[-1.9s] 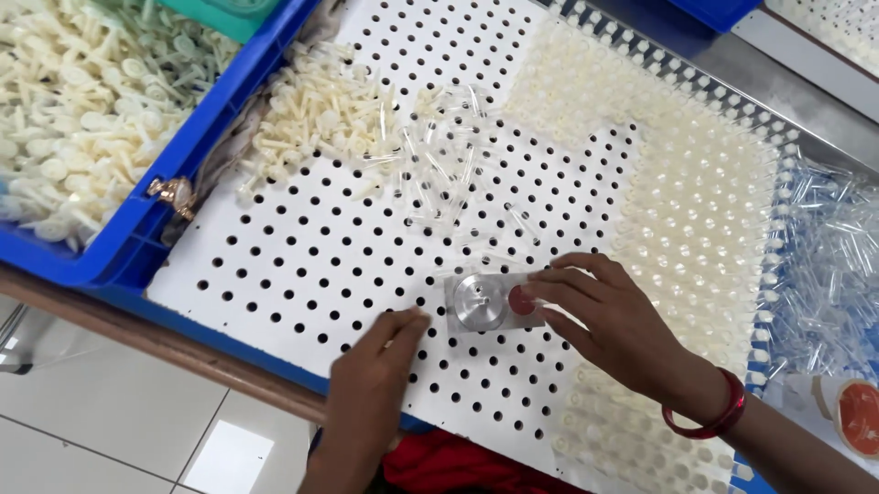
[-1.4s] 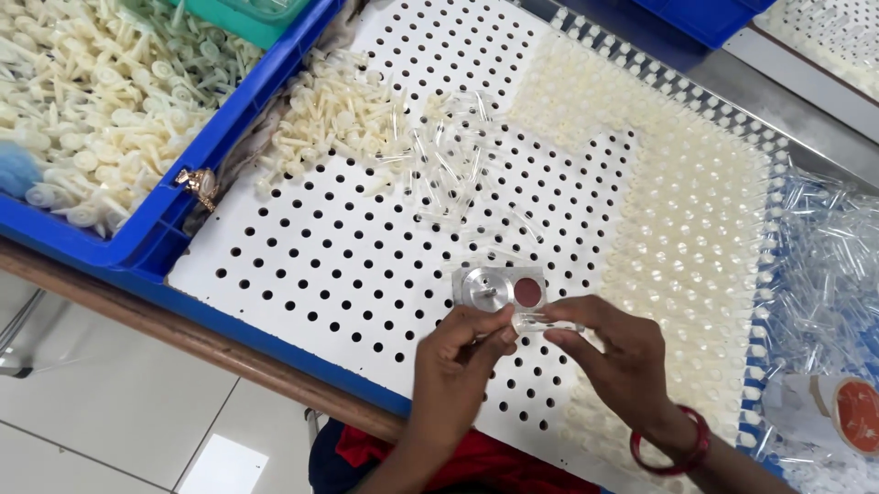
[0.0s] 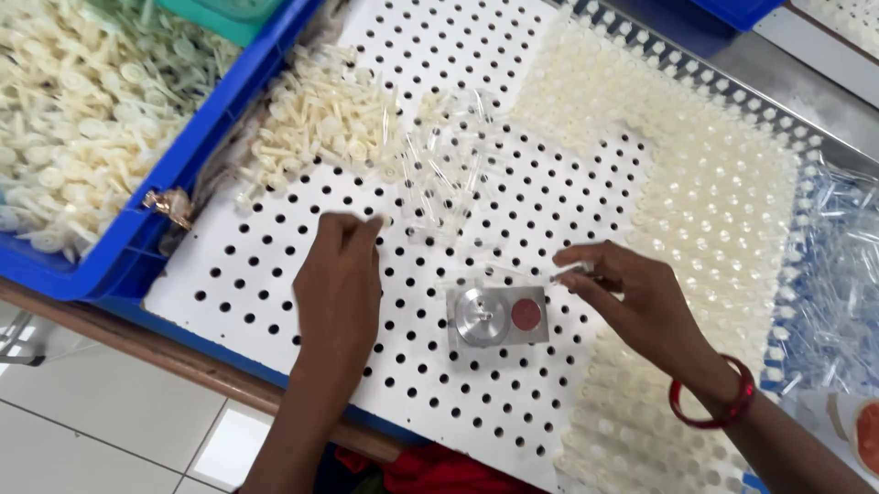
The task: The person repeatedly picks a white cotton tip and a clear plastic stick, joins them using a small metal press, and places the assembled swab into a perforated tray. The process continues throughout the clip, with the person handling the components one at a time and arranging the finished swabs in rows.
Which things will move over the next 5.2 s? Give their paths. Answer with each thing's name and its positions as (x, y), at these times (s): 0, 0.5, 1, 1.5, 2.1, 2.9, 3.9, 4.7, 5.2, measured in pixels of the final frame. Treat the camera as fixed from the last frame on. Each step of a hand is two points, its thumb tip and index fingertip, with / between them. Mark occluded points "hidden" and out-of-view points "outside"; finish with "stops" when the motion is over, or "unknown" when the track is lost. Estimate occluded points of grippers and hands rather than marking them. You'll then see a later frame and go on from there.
clear plastic tube: (571, 270) (541, 318) (550, 333) (602, 257) hidden hidden hidden hidden hidden
white plastic tip: (385, 220) (446, 278) (512, 342) (568, 256) hidden hidden hidden hidden hidden
clear plastic tube: hidden hidden hidden hidden hidden (551, 304) (535, 305) (544, 337) (634, 187)
white plastic tip: hidden hidden hidden hidden hidden (351, 198) hidden (512, 336) (623, 186)
left hand: (370, 246)/(375, 219) (393, 337)/(402, 323) (501, 352)/(505, 333) (460, 296)/(460, 269) (341, 197)/(344, 154) (335, 234)/(350, 205) (365, 365)/(383, 324) (494, 340)/(500, 324) (425, 257)/(426, 230)
right hand: (571, 282)/(562, 260) (538, 338)/(530, 303) (557, 347)/(553, 321) (578, 257)/(581, 257) (512, 185)/(513, 177) (558, 321)/(547, 292) (544, 323)/(530, 295) (547, 351)/(544, 322) (616, 198)/(625, 178)

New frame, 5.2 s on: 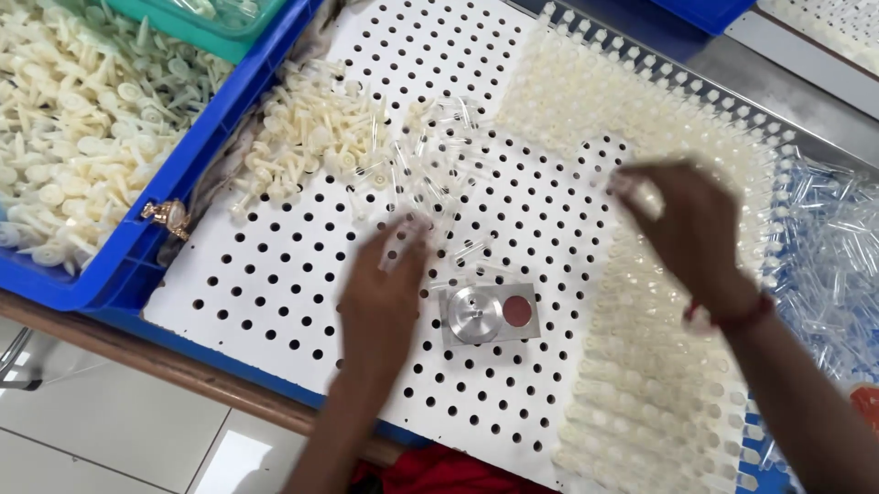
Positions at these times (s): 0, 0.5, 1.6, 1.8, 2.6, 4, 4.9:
clear plastic tube: (625, 185) (649, 136) hidden hidden hidden hidden hidden
clear plastic tube: hidden hidden (540, 319) (538, 336) (666, 146) hidden hidden
white plastic tip: hidden (378, 189) (450, 347) (478, 352) hidden hidden hidden
clear plastic tube: hidden hidden hidden hidden hidden (544, 310) (618, 187)
white plastic tip: hidden hidden hidden hidden hidden (483, 328) (601, 183)
left hand: (422, 257)/(423, 231) (368, 236)/(379, 197) (434, 366)/(437, 351) (470, 369)/(468, 337) (378, 220)/(375, 195) (473, 349)/(478, 332) (399, 240)/(399, 222)
right hand: (608, 196)/(615, 176) (633, 140)/(648, 133) (539, 339)/(530, 311) (554, 347)/(541, 322) (657, 149)/(668, 140) (543, 333)/(537, 303) (595, 194)/(606, 176)

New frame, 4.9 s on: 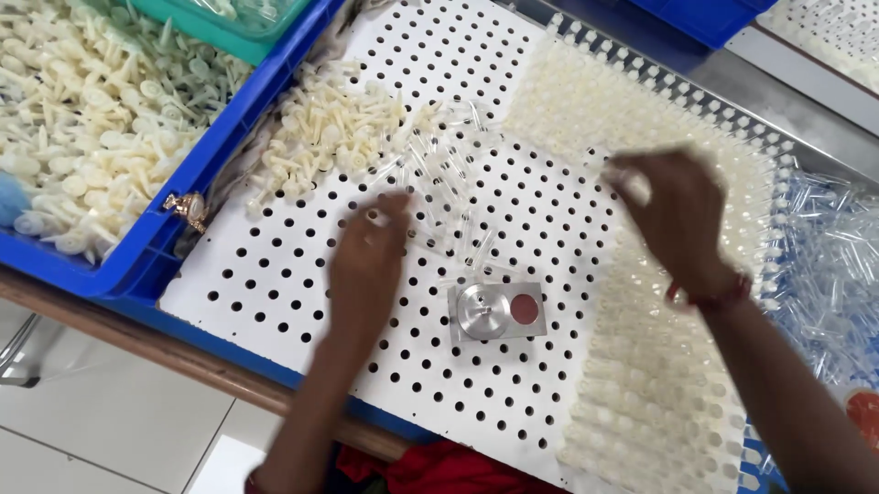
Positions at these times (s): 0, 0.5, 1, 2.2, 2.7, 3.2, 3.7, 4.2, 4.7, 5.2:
clear plastic tube: (621, 178) (629, 136) hidden hidden hidden hidden hidden hidden hidden hidden
clear plastic tube: hidden hidden (455, 99) (555, 305) (546, 310) (649, 140) hidden hidden hidden hidden
white plastic tip: hidden hidden hidden (493, 332) (517, 314) hidden hidden hidden hidden hidden
clear plastic tube: hidden hidden hidden hidden hidden (525, 199) (528, 206) (549, 298) (557, 304) (548, 315)
white plastic tip: hidden hidden hidden hidden hidden hidden (380, 193) (451, 322) (501, 339) (513, 324)
left hand: (408, 227)/(409, 210) (366, 177)/(362, 149) (369, 171)/(366, 143) (481, 353)/(488, 331) (507, 326)/(514, 311) (379, 200)/(356, 152) (381, 199)/(378, 176) (445, 341)/(441, 320) (493, 354)/(496, 337) (504, 343)/(514, 321)
right hand: (599, 185)/(609, 168) (610, 140)/(623, 132) (465, 101)/(458, 94) (553, 321)/(541, 300) (547, 315)/(537, 300) (635, 144)/(647, 144) (537, 213)/(534, 205) (550, 317)/(535, 284) (551, 326)/(547, 295) (548, 324)/(540, 306)

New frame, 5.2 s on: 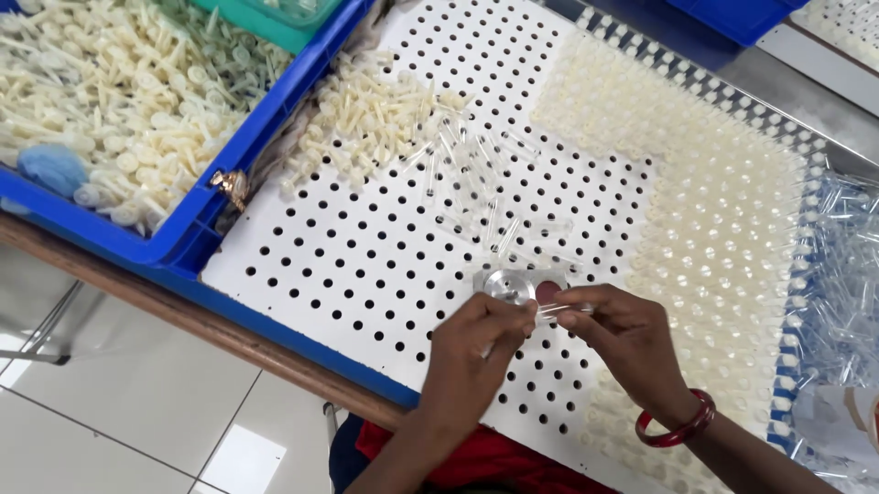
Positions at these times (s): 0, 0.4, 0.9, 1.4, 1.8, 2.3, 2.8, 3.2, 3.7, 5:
clear plastic tube: (563, 310) (668, 164) hidden hidden hidden hidden hidden hidden hidden hidden
clear plastic tube: (521, 147) (521, 147) (526, 141) (572, 283) (563, 293) (556, 309) (651, 147) hidden hidden hidden
white plastic tip: hidden hidden hidden (412, 301) (497, 325) (524, 313) hidden hidden hidden hidden
clear plastic tube: hidden hidden hidden hidden hidden hidden hidden hidden (578, 284) (655, 171)
white plastic tip: hidden hidden hidden hidden hidden hidden hidden hidden (406, 197) (638, 169)
left hand: (524, 333)/(535, 311) (390, 209)/(373, 172) (376, 197)/(373, 175) (418, 335)/(419, 313) (485, 342)/(489, 326) (518, 321)/(526, 301) (395, 209)/(364, 163) (380, 184)/(365, 141) (414, 216)/(404, 205) (416, 229)/(408, 192)
right hand: (566, 317)/(558, 300) (655, 173)/(663, 159) (526, 157)/(534, 142) (584, 299)/(583, 271) (566, 313)/(563, 284) (556, 315)/(547, 295) (634, 150)/(645, 141) (594, 191)/(596, 177) (585, 300)/(578, 273) (637, 176)/(645, 168)

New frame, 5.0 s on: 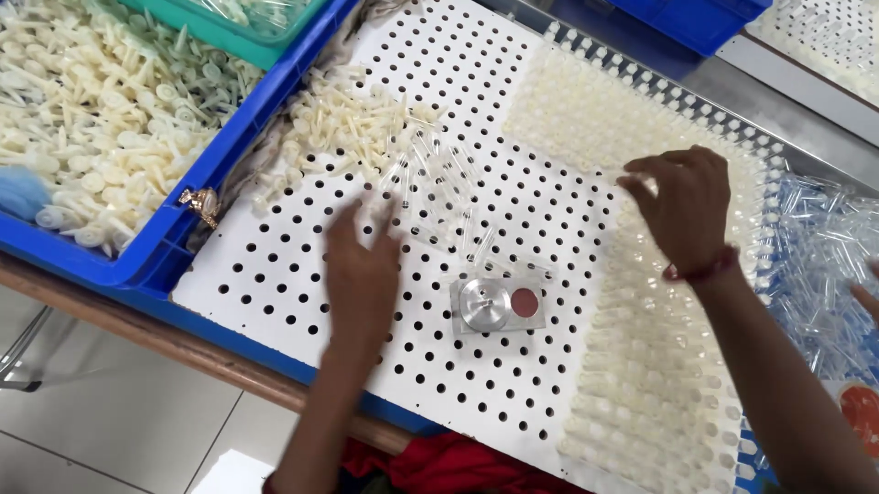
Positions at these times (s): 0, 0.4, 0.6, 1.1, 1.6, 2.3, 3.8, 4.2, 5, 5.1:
clear plastic tube: hidden hidden (559, 274) (549, 300) (539, 318) (550, 323) hidden hidden hidden hidden
white plastic tip: hidden hidden (390, 187) (448, 290) (507, 321) (529, 324) hidden hidden hidden hidden
left hand: (399, 240)/(390, 203) (384, 218)/(366, 176) (370, 236)/(393, 194) (441, 298)/(436, 289) (499, 336)/(501, 320) (514, 338)/(519, 327) (383, 100)/(371, 96) (338, 114)/(322, 86) (339, 242)/(346, 202) (347, 233)/(345, 200)
right hand: (617, 183)/(624, 175) (570, 256)/(565, 231) (563, 288)/(564, 273) (553, 317)/(538, 288) (551, 327)/(543, 308) (550, 331)/(544, 318) (603, 206)/(605, 197) (436, 157)/(431, 139) (465, 148)/(463, 116) (441, 133)/(442, 96)

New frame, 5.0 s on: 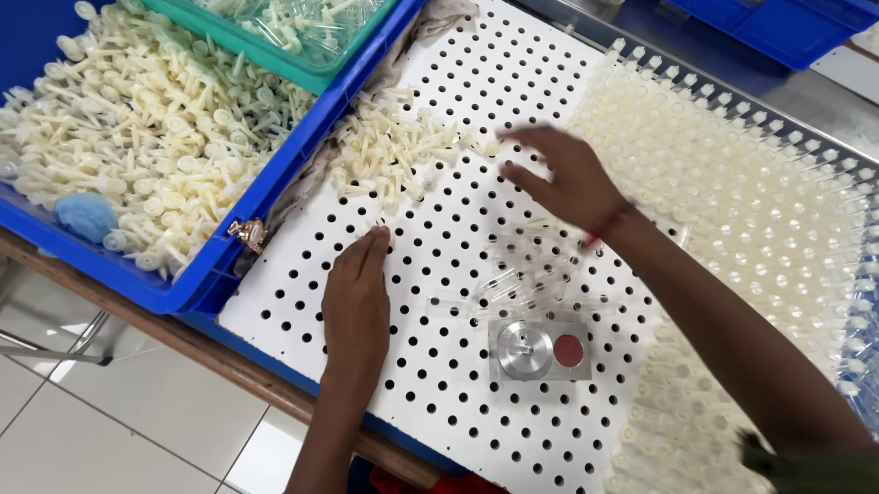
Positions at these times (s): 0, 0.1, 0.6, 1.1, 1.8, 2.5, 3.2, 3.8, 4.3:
white plastic tip: (383, 224) (385, 225) (384, 230) (398, 233) (404, 257) (400, 257) stops
translucent plastic tip: hidden hidden hidden hidden hidden hidden (547, 302) (447, 270) (239, 321)
left hand: (373, 270)/(380, 229) (381, 262)/(379, 228) (380, 262)/(383, 241) (401, 265)/(389, 236) (399, 260)/(391, 236) (400, 268)/(389, 259) (433, 369)/(437, 350) stops
right hand: (505, 173)/(503, 138) (479, 152)/(481, 113) (547, 235)/(534, 225) (521, 196)/(521, 188) (511, 170)/(504, 149) (619, 318)/(610, 305) (549, 315)/(536, 300) (444, 292)/(431, 268) (249, 331)/(234, 315)

